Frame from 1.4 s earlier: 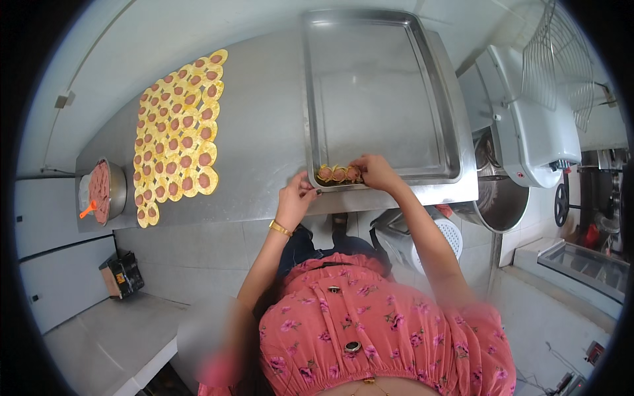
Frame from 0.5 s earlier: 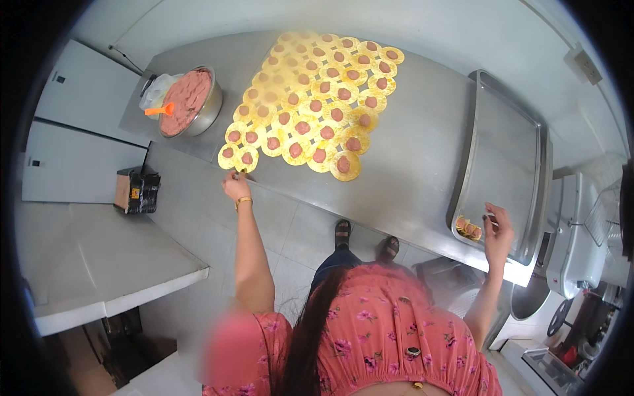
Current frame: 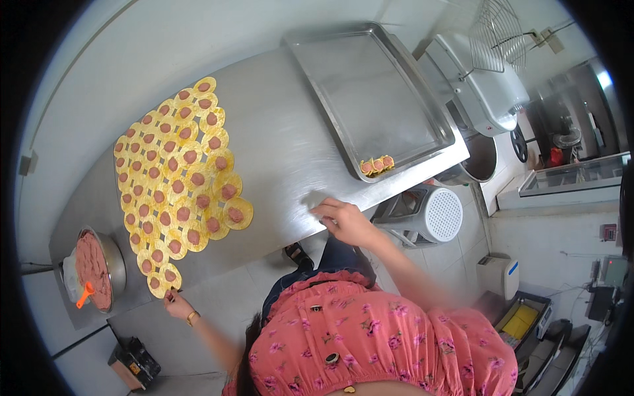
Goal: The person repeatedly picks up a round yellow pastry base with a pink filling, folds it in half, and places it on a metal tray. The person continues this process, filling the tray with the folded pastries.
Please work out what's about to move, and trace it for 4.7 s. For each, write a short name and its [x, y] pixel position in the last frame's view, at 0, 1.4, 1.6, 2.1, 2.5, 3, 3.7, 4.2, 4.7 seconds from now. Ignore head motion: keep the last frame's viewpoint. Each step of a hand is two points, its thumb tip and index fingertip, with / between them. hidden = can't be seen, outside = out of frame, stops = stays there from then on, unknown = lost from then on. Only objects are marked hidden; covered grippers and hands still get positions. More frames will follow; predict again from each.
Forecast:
yellow wrapper with pink filling: [170, 276] [306, 213] [303, 213] [300, 211] [299, 215] [296, 217] [301, 215] [301, 216] [305, 221]
left hand: [170, 288]/[170, 292] [293, 220]/[294, 207] [295, 223]/[296, 208] [294, 219]/[289, 217] [293, 226]/[289, 223] [294, 225]/[289, 223] [295, 226]/[292, 218] [298, 223]/[295, 210] [305, 227]/[301, 215]
right hand: [327, 220]/[314, 212] [321, 213]/[315, 207] [314, 216]/[312, 209] [312, 221]/[310, 210] [316, 219]/[309, 209] [310, 217]/[307, 213] [316, 217]/[313, 212] [312, 226]/[315, 211] [317, 223]/[311, 211]

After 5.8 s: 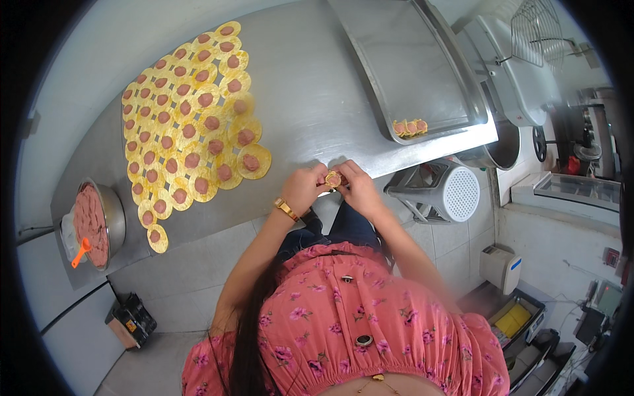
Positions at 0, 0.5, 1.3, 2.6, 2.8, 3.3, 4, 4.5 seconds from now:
yellow wrapper with pink filling: [333, 179] [334, 177] [334, 177] [331, 177] [330, 176] [342, 173] [420, 124] [418, 126]
left hand: [332, 186]/[322, 177] [330, 184]/[324, 175] [330, 184]/[326, 175] [326, 182]/[324, 173] [325, 182]/[322, 171] [327, 191]/[319, 173] [380, 152]/[367, 133] [377, 151]/[364, 132]
right hand: [340, 185]/[334, 167] [337, 181]/[335, 168] [340, 179]/[336, 167] [336, 181]/[332, 168] [336, 180]/[331, 166] [347, 175]/[342, 166] [421, 130]/[412, 121] [422, 130]/[408, 122]

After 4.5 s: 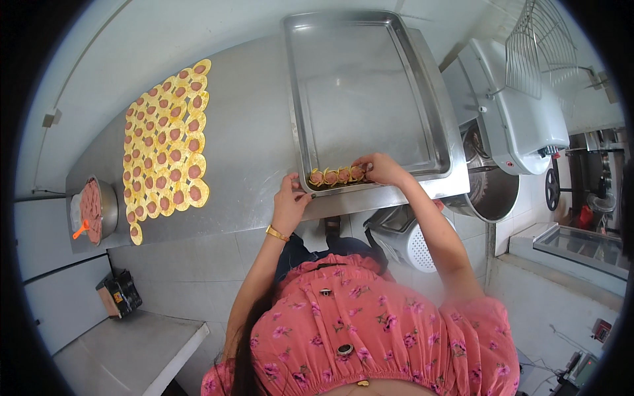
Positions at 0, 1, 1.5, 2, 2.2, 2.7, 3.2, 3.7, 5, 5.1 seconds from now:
left hand: [308, 195]/[297, 175] [310, 194]/[298, 175] [288, 208]/[283, 190] [273, 222]/[270, 210] [276, 223]/[275, 208] [285, 224]/[283, 211] [290, 208]/[289, 194] [284, 218]/[283, 203] [266, 218]/[265, 205] [264, 219]/[263, 207]
right hand: [367, 176]/[354, 166] [363, 171]/[350, 165] [373, 171]/[359, 161] [358, 168]/[344, 164] [358, 166]/[346, 167] [359, 167]/[345, 162] [357, 161]/[346, 160] [348, 162]/[341, 164] [364, 168]/[355, 151] [355, 172]/[344, 159]

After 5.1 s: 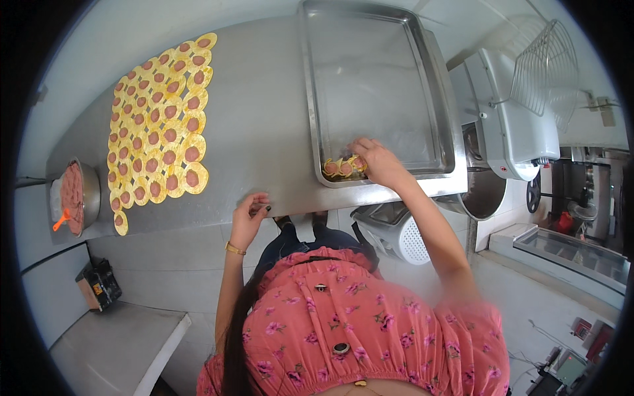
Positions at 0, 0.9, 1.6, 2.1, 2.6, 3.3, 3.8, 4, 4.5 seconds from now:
yellow wrapper with pink filling: hidden hidden hidden [383, 160] [370, 163] [365, 166] [367, 166] [367, 166] [370, 155]
left hand: [265, 208]/[265, 195] [259, 208]/[260, 195] [288, 195]/[289, 175] [308, 187]/[304, 158] [311, 187]/[305, 158] [312, 184]/[306, 154] [316, 181]/[307, 152] stops
right hand: [365, 164]/[355, 151] [369, 164]/[363, 156] [362, 167]/[355, 159] [389, 163]/[388, 141] [371, 166]/[368, 159] [376, 169]/[363, 161] [376, 170]/[365, 158] [379, 169]/[371, 159] [379, 149]/[373, 138]

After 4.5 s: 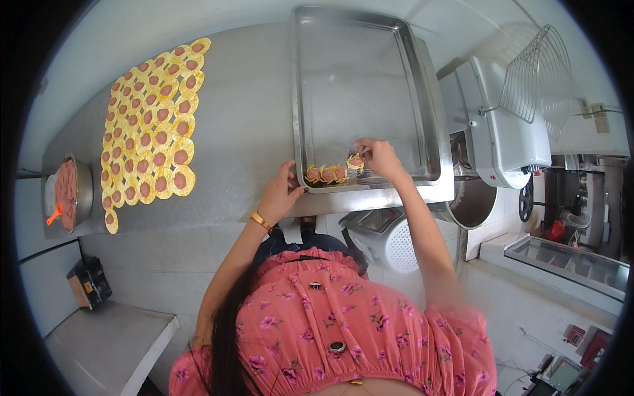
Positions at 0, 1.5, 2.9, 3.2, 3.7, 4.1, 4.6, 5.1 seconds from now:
yellow wrapper with pink filling: [355, 162] [352, 172] stops
yellow wrapper with pink filling: [111, 221] [111, 221] [111, 221] [111, 221] [111, 221] [112, 219] [108, 223] [245, 200]
left hand: [302, 190]/[294, 163] [297, 189]/[291, 164] [195, 223]/[191, 213] [152, 238]/[147, 234] [120, 226]/[117, 226] [118, 226]/[118, 227] [114, 222]/[119, 212] [241, 184]/[248, 180]
right hand: [365, 156]/[359, 145] [357, 174]/[343, 167] [361, 169]/[351, 164] [377, 158]/[367, 148] [359, 171]/[345, 154] [323, 193]/[310, 178] [270, 202]/[258, 192] [268, 193]/[265, 191]

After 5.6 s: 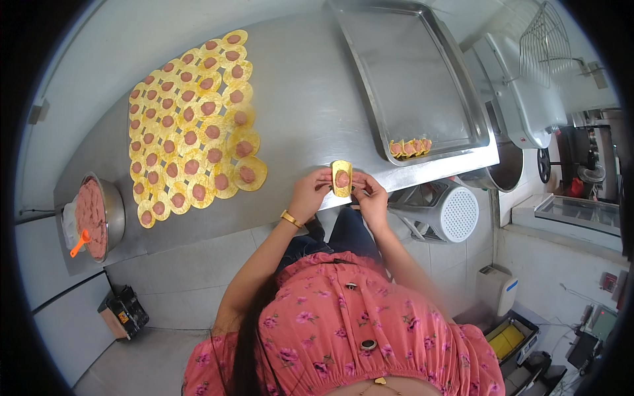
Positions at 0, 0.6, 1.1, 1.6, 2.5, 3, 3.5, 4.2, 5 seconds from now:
left hand: [326, 186]/[332, 172] [335, 183]/[332, 177] [330, 183]/[328, 174] [338, 186]/[334, 179] [338, 189]/[333, 179] [342, 193]/[336, 183] [342, 193]/[336, 183] [342, 189]/[341, 177] [344, 187]/[342, 176]

